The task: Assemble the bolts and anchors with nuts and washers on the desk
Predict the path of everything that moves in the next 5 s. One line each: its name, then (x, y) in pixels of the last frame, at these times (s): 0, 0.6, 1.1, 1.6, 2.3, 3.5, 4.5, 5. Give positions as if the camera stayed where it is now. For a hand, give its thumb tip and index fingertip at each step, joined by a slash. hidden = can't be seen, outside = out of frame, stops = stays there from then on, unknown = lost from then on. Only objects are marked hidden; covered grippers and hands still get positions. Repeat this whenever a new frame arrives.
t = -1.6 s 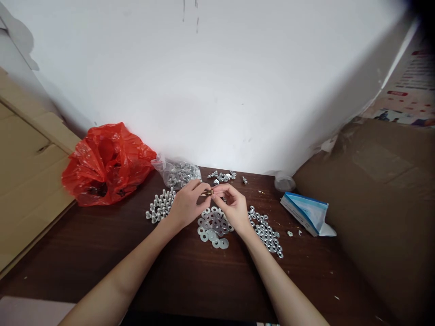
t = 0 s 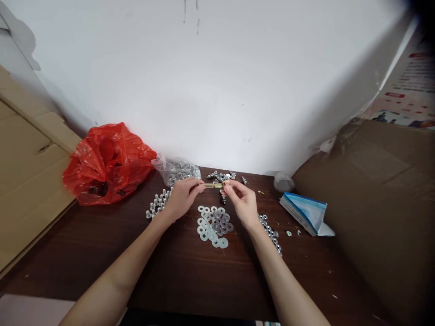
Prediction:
gold expansion anchor bolt: (213, 186) (210, 185) (210, 186) (212, 186) (192, 173) (206, 189) (210, 191) (203, 192)
short silver bolt with washer and nut: (224, 197) (224, 197) (224, 197) (224, 197) (224, 197) (222, 187) (221, 187) (224, 189)
left hand: (203, 186)/(206, 189) (199, 178)/(198, 195) (201, 181)/(201, 194) (203, 184)/(204, 192) (199, 176)/(199, 180) (212, 189)/(213, 187) (215, 193)/(216, 188) (208, 183)/(209, 188)
right hand: (224, 187)/(223, 183) (221, 189)/(220, 182) (220, 191)/(221, 184) (221, 191)/(223, 183) (221, 196)/(223, 189) (224, 185)/(223, 182) (221, 189)/(221, 183) (224, 194)/(222, 190)

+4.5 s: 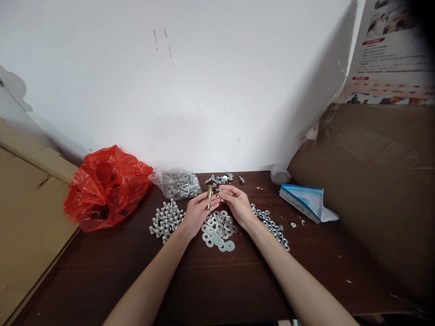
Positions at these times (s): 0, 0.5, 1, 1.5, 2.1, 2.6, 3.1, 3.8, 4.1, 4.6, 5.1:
gold expansion anchor bolt: (209, 197) (203, 199) (201, 192) (214, 199) (214, 200) (211, 194) (210, 192) (211, 192) (210, 192) (210, 193) (211, 197)
small hex nut: hidden hidden (226, 197) hidden hidden (222, 193) (219, 189) (221, 191) stops
left hand: (215, 199)/(215, 193) (206, 190)/(208, 195) (206, 188)/(208, 198) (216, 201)/(218, 201) (217, 203)/(217, 200) (211, 196)/(212, 193) (207, 193)/(209, 192) (208, 193)/(211, 194) (209, 194)/(211, 193) (208, 195)/(212, 191) (213, 198)/(215, 196)
right hand: (220, 194)/(220, 188) (224, 198)/(222, 194) (228, 199)/(228, 199) (221, 192)/(222, 202) (225, 190)/(233, 204) (224, 188)/(225, 197) (221, 191)/(218, 186) (219, 195)/(220, 189) (219, 196)/(218, 189) (219, 196)/(217, 189) (223, 188)/(222, 201)

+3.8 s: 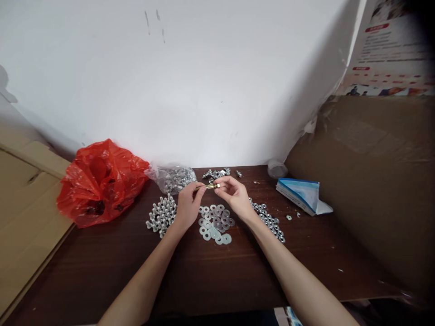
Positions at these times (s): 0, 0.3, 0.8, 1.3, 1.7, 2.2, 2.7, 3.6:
left hand: (204, 187)/(207, 188) (205, 188)/(208, 187) (204, 190)/(208, 186) (210, 192)/(211, 190) stops
right hand: (215, 189)/(216, 184) (216, 190)/(215, 183) (215, 190)/(213, 184) (219, 182)/(218, 195) (220, 182)/(219, 198) (222, 180)/(222, 198) (225, 177)/(223, 197) (224, 190)/(227, 191)

